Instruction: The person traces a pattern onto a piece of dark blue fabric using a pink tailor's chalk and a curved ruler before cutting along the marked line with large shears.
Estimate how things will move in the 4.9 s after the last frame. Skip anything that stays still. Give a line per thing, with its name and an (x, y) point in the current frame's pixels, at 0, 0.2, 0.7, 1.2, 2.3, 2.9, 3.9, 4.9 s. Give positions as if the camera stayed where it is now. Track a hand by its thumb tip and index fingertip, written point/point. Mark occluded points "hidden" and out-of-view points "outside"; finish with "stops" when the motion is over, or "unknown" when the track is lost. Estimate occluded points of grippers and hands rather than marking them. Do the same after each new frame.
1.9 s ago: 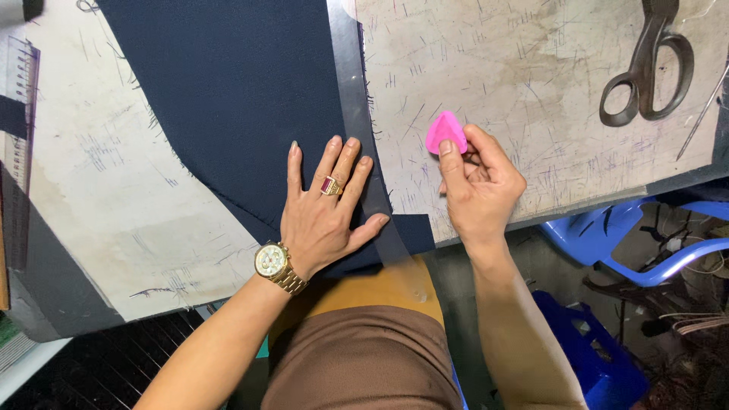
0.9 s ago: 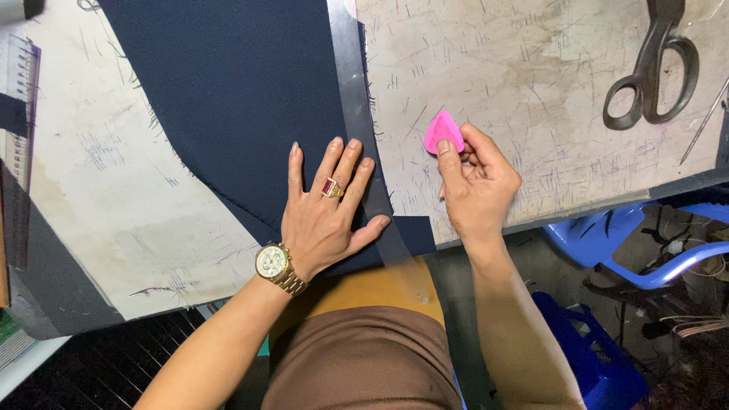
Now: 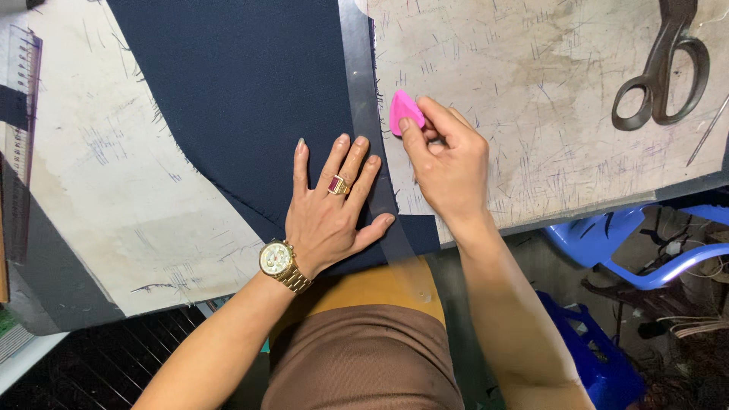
pink tailor's chalk: (404, 113) (391, 104) (394, 148) (390, 112) (425, 206) (501, 136) stops
clear curved ruler: (366, 123) (365, 122) (366, 118) (366, 119) (364, 120) (228, 151) (123, 201) (123, 201)
large metal shears: (663, 52) (663, 52) (663, 52) (663, 52) (663, 52) (663, 52) outside (440, 311)
dark blue fabric piece: (260, 91) (260, 91) (260, 91) (260, 91) (260, 91) (260, 91) (282, 122) (278, 150)
left hand: (394, 211)/(381, 157) (393, 212)/(380, 158) (393, 211)/(379, 157) (394, 212)/(380, 159) (394, 213)/(379, 159) (277, 237)/(265, 206) (398, 250)/(391, 239) (406, 268)/(395, 259)
right hand: (407, 124)/(420, 98) (395, 111)/(402, 89) (398, 157)/(402, 134) (395, 118)/(399, 96) (428, 217)/(431, 197) (509, 138)/(535, 125) (647, 76)/(655, 60) (439, 348)/(431, 334)

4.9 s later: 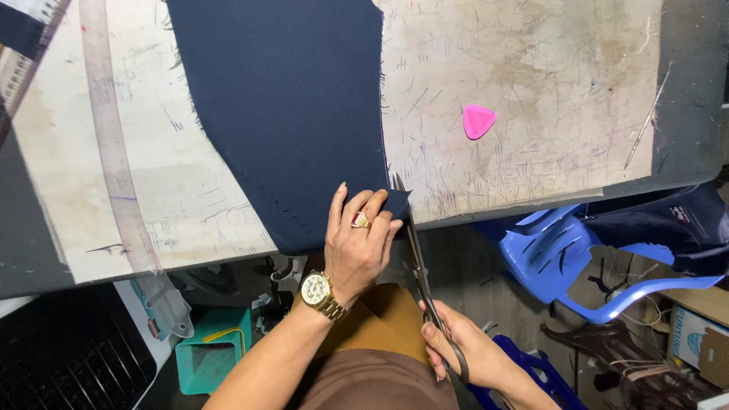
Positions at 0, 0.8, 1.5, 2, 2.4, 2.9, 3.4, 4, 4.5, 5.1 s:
large metal shears: (424, 285) (403, 270) (403, 269) (403, 269) (401, 266) (406, 272) (398, 254) (390, 245) (391, 245) (415, 239)
dark blue fabric piece: (290, 97) (290, 90) (289, 91) (290, 94) (291, 96) (289, 92) (287, 89) (286, 88) (284, 75) (282, 38)
left hand: (399, 220)/(387, 218) (400, 213)/(384, 214) (405, 214)/(385, 215) (405, 215)/(386, 214) (406, 217)/(385, 215) (403, 216)/(387, 212) (398, 219)/(382, 215) (396, 217)/(382, 210) (396, 215)/(381, 212) (382, 157)/(369, 161)
right hand: (420, 325)/(411, 319) (394, 310)/(392, 314) (396, 311)/(398, 321) (392, 310)/(398, 320) (390, 306)/(380, 305) (403, 324)/(399, 301) (385, 287)/(383, 290) (379, 277)/(379, 285) (381, 280)/(372, 286) (421, 289)/(405, 285)

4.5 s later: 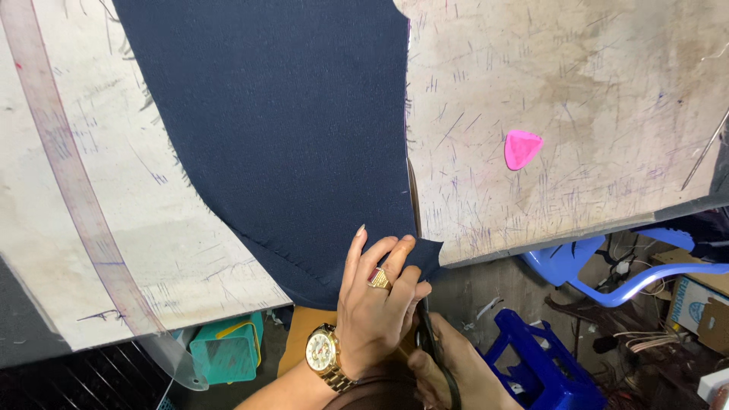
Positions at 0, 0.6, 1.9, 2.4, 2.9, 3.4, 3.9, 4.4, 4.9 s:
large metal shears: (425, 319) (443, 293) (418, 261) (416, 260) (415, 254) (412, 249) (412, 245) (408, 218) (407, 216)
dark blue fabric piece: (285, 120) (279, 71) (278, 57) (276, 52) (274, 55) (273, 63) (272, 56) (265, 40) (268, 34)
left hand: (427, 277)/(409, 274) (408, 208)/(393, 215) (410, 218)/(398, 218) (410, 218)/(398, 218) (409, 220)/(398, 218) (406, 220)/(394, 223) (398, 216)/(386, 222) (375, 213)/(377, 214) (376, 213)/(376, 210)
right hand: (413, 355)/(399, 344) (456, 354)/(430, 326) (402, 310)/(391, 307) (401, 310)/(392, 300) (401, 309)/(391, 297) (391, 300)/(390, 295) (397, 304)/(389, 293) (385, 266)/(378, 260) (383, 266)/(374, 258)

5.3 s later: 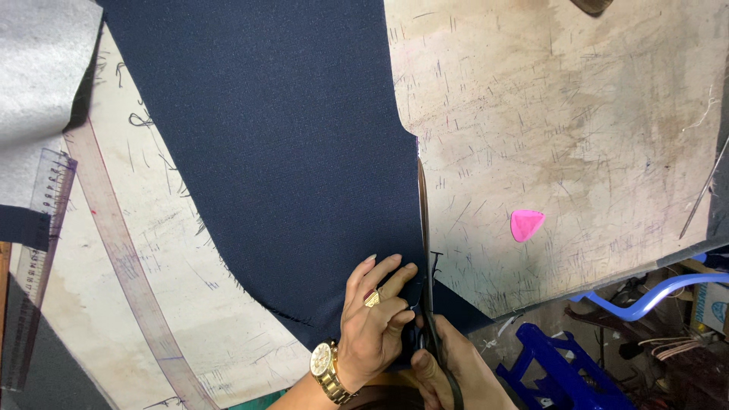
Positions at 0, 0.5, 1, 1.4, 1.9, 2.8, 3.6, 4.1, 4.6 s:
pink tailor's chalk: (526, 224) (526, 224) (526, 224) (526, 224) (526, 224) (526, 224) (525, 217) (720, 226) outside
large metal shears: (428, 296) (423, 283) (422, 279) (423, 279) (426, 288) (628, 200) (619, 208) stops
dark blue fabric piece: (294, 159) (290, 162) (290, 164) (293, 163) (292, 166) (280, 249) stops
red hand brush: hidden hidden hidden hidden hidden outside (108, 255) outside outside
left hand: (403, 309)/(402, 309) (398, 318)/(397, 312) (397, 317)/(397, 312) (394, 316)/(396, 312) (400, 324)/(402, 299) (283, 388)/(264, 354) (67, 373)/(64, 336) outside (633, 303)/(619, 273)
right hand: (416, 355)/(398, 329) (407, 337)/(399, 318) (404, 335)/(397, 323) (403, 332)/(397, 324) (431, 351)/(410, 314) (583, 242)/(608, 215) (511, 232)/(547, 201) (693, 220)/(709, 214) outside

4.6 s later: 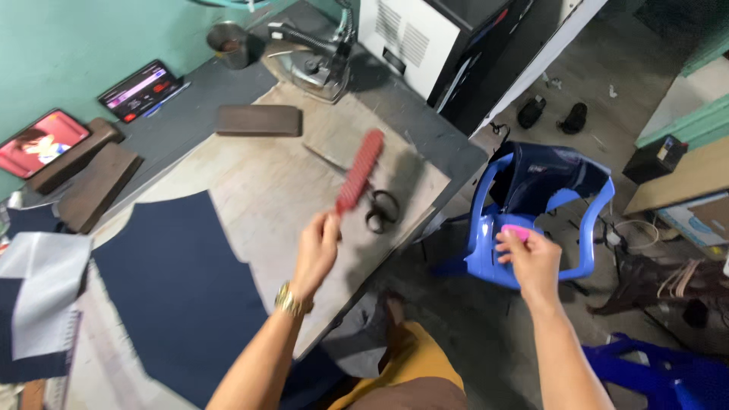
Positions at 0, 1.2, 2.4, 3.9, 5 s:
pink tailor's chalk: (516, 233) (432, 136) hidden hidden outside
dark blue fabric piece: (194, 302) (194, 302) (194, 302) (207, 269) (209, 260)
red hand brush: (359, 173) (474, 237) outside stops
thin metal rod: hidden (410, 120) (397, 148) stops
left hand: (333, 219)/(339, 214) (444, 255)/(441, 252) outside (223, 365)/(207, 369) (248, 322)/(248, 313)
right hand: (507, 230)/(505, 231) (426, 147)/(440, 149) (252, 227)/(253, 218) (154, 190)/(148, 182) (301, 363)/(299, 349)

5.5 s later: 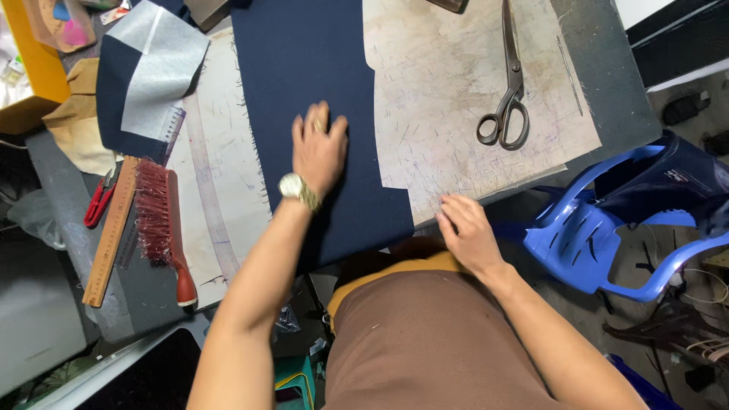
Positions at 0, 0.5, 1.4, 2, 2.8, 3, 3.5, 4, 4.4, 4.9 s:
clear curved ruler: (207, 188) (207, 188) (207, 188) (221, 211) (308, 140) (323, 119) (351, 114) (352, 121) (364, 127) (367, 120)
dark blue fabric piece: (313, 108) (313, 119) (313, 126) stops
left hand: (343, 135)/(342, 121) (343, 249)/(343, 241) (308, 362)/(309, 348) (271, 341)/(261, 318) (329, 288)/(329, 283) (344, 241)/(346, 233) (359, 224)/(347, 206) (357, 187)/(354, 161) (376, 189)/(371, 161) (379, 190)/(376, 162)
right hand: (435, 215)/(439, 207) (365, 251)/(370, 239) (451, 343)/(453, 332) (462, 372)/(457, 380) (444, 299)/(442, 297) (450, 288)/(449, 286) (486, 187)/(486, 184) (431, 154)/(436, 150) stops

